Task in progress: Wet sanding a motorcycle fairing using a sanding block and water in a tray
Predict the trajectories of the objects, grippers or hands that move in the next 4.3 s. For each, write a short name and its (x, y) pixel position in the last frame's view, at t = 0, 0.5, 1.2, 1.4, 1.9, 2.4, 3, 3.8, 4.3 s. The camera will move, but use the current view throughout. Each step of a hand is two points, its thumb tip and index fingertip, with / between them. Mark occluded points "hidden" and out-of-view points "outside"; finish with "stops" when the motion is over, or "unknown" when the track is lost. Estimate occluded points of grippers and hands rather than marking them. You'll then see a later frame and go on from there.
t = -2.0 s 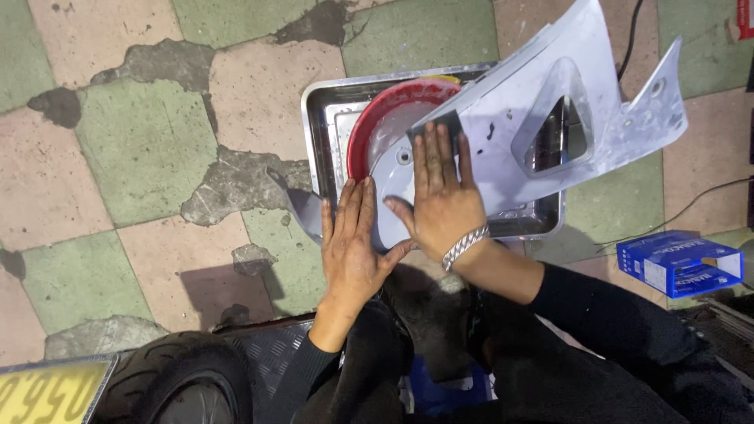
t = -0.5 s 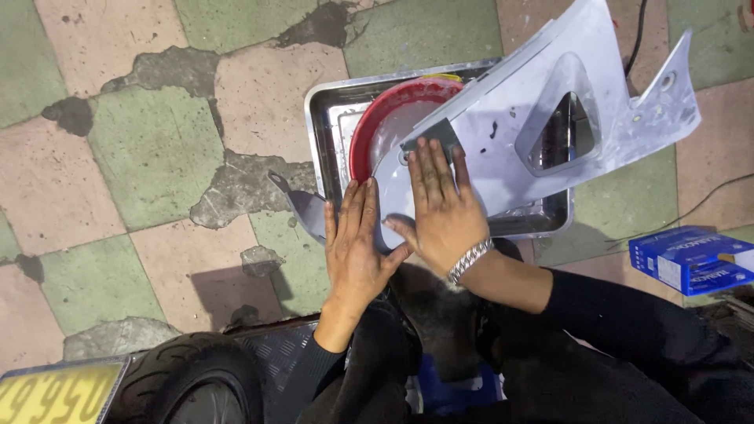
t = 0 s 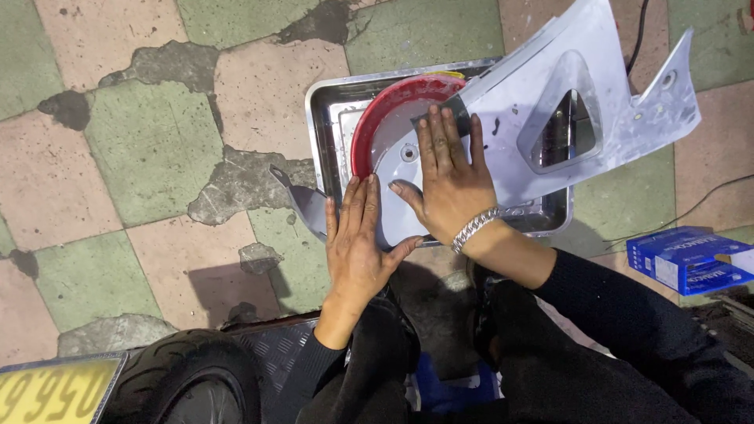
dark sandpaper piece: (443, 121) (436, 138) (438, 147) (441, 158) (430, 160) (438, 139) (456, 125) (442, 146) (438, 151)
right hand: (388, 186)/(422, 122) (386, 218)/(417, 152) (392, 226)/(417, 160) (406, 240)/(421, 177) (403, 227)/(408, 163) (400, 206)/(406, 148) (421, 200)/(424, 138) (423, 218)/(410, 160) (422, 231)/(411, 168)

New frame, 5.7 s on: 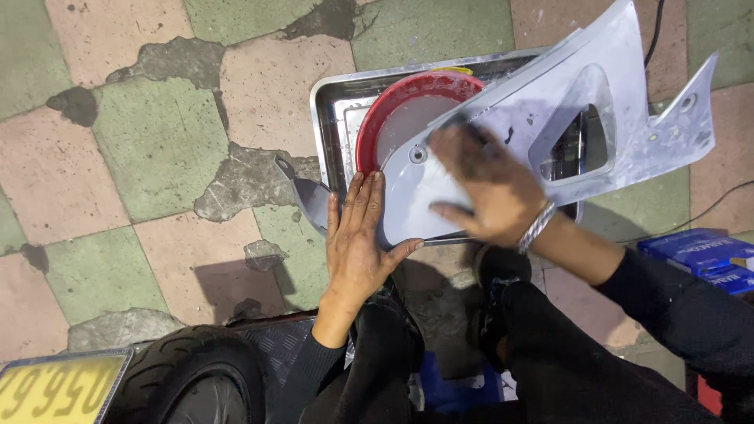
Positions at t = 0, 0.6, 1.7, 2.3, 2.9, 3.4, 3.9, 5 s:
grey motorcycle fairing panel: (534, 133) (535, 131) (532, 130) (534, 135) (531, 132) (534, 127) (535, 120) (503, 141)
dark sandpaper piece: (462, 135) (507, 122) (461, 132) (438, 140) (457, 138) (463, 120) (452, 142) (409, 196)
left hand: (425, 246)/(380, 176) (425, 245)/(380, 176) (425, 246)/(380, 175) (425, 249)/(379, 178) (422, 248)/(377, 178) (429, 233)/(379, 160) (422, 224)/(382, 177) (402, 230)/(375, 209)
right hand: (428, 208)/(431, 138) (456, 178)/(483, 115) (416, 184)/(425, 128) (408, 184)/(412, 138) (405, 172)/(421, 131) (431, 168)/(440, 115) (426, 194)/(427, 143) (403, 257)/(391, 206)

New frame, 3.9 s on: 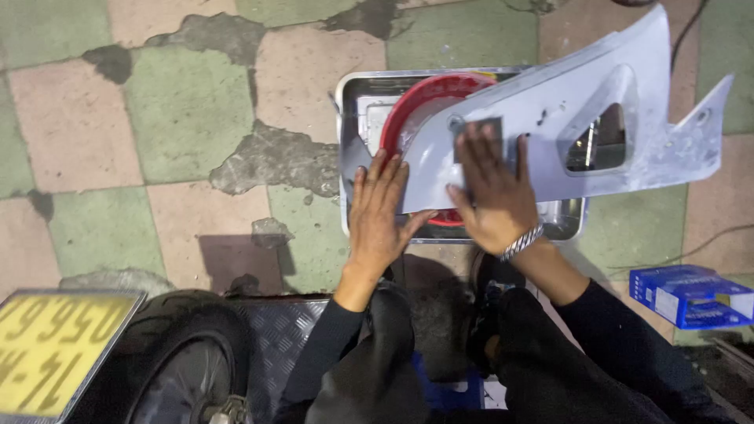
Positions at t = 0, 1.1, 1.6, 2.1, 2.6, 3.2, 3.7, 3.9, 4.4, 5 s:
grey motorcycle fairing panel: (558, 127) (527, 143) (524, 141) (520, 140) stops
dark sandpaper piece: (478, 139) (429, 186) (456, 158) (463, 157) (431, 191) (474, 141) (436, 185) (467, 144) (465, 152) (475, 161)
left hand: (438, 215)/(408, 164) (418, 218)/(396, 194) (406, 215)/(390, 196) stops
right hand: (447, 186)/(455, 137) (415, 244)/(411, 193) (429, 217)/(435, 161) (428, 220)/(442, 160) (415, 258)/(408, 205) (434, 198)/(452, 138) (411, 249)/(410, 196) (439, 197)/(448, 142) (432, 215)/(445, 147) (433, 223)/(451, 166)

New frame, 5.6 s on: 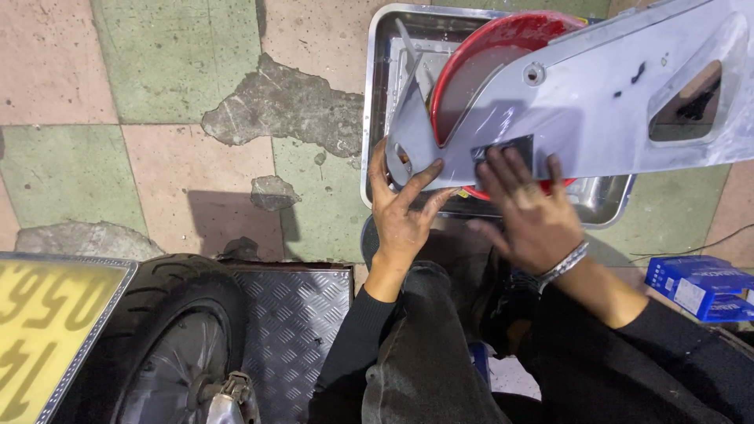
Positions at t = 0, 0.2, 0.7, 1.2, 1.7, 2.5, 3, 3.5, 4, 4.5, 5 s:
grey motorcycle fairing panel: (623, 101) (622, 100) (623, 96) (619, 97) (618, 99) (621, 104) (633, 104) (629, 105) (625, 106) (615, 134) (609, 136)
dark sandpaper piece: (504, 158) (539, 137) (497, 158) (487, 169) (493, 157) (526, 172) (537, 175) (535, 176) (534, 186) (542, 68) (513, 93)
left hand: (452, 188)/(438, 164) (452, 188)/(439, 164) (452, 187)/(438, 163) (449, 187)/(436, 163) (448, 188)/(435, 166) (446, 189)/(434, 175) (440, 192)/(436, 177) (439, 192)/(434, 179) (439, 194)/(434, 180) (441, 207)/(442, 196) (443, 210)/(445, 199)
right hand: (465, 225)/(477, 164) (472, 206)/(510, 139) (452, 226)/(469, 165) (449, 242)/(457, 184) (465, 228)/(473, 166) (527, 203)/(509, 190) (530, 202)/(528, 189) (538, 204)/(529, 184) (561, 211)/(535, 183) (558, 59)/(543, 50) (519, 84)/(526, 80)

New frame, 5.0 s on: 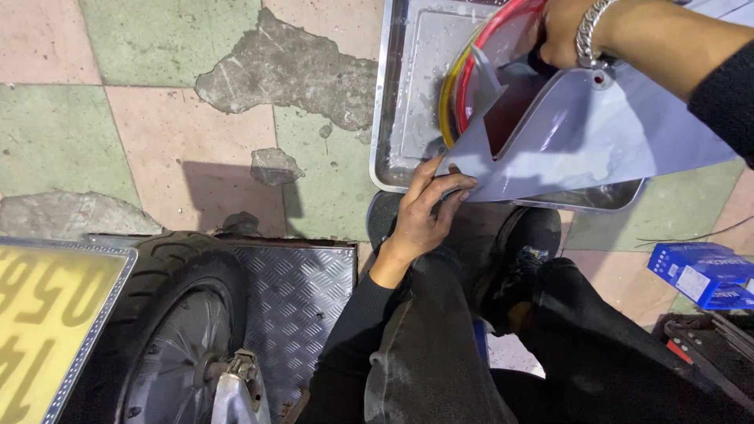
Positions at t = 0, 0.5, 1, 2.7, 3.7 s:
grey motorcycle fairing panel: (660, 118) (664, 113) (670, 121) (684, 100) (668, 107)
dark sandpaper piece: (538, 61) (516, 62) (583, 68) (545, 34) (537, 54)
left hand: (462, 190)/(467, 179) (463, 188)/(473, 181) (464, 187)/(469, 175) (465, 169)/(472, 156) (456, 185)/(457, 175)
right hand: (548, 51)/(554, 47) (526, 60)/(520, 61) (603, 36)/(581, 29) (559, 20)/(524, 25) (532, 32)/(520, 33)

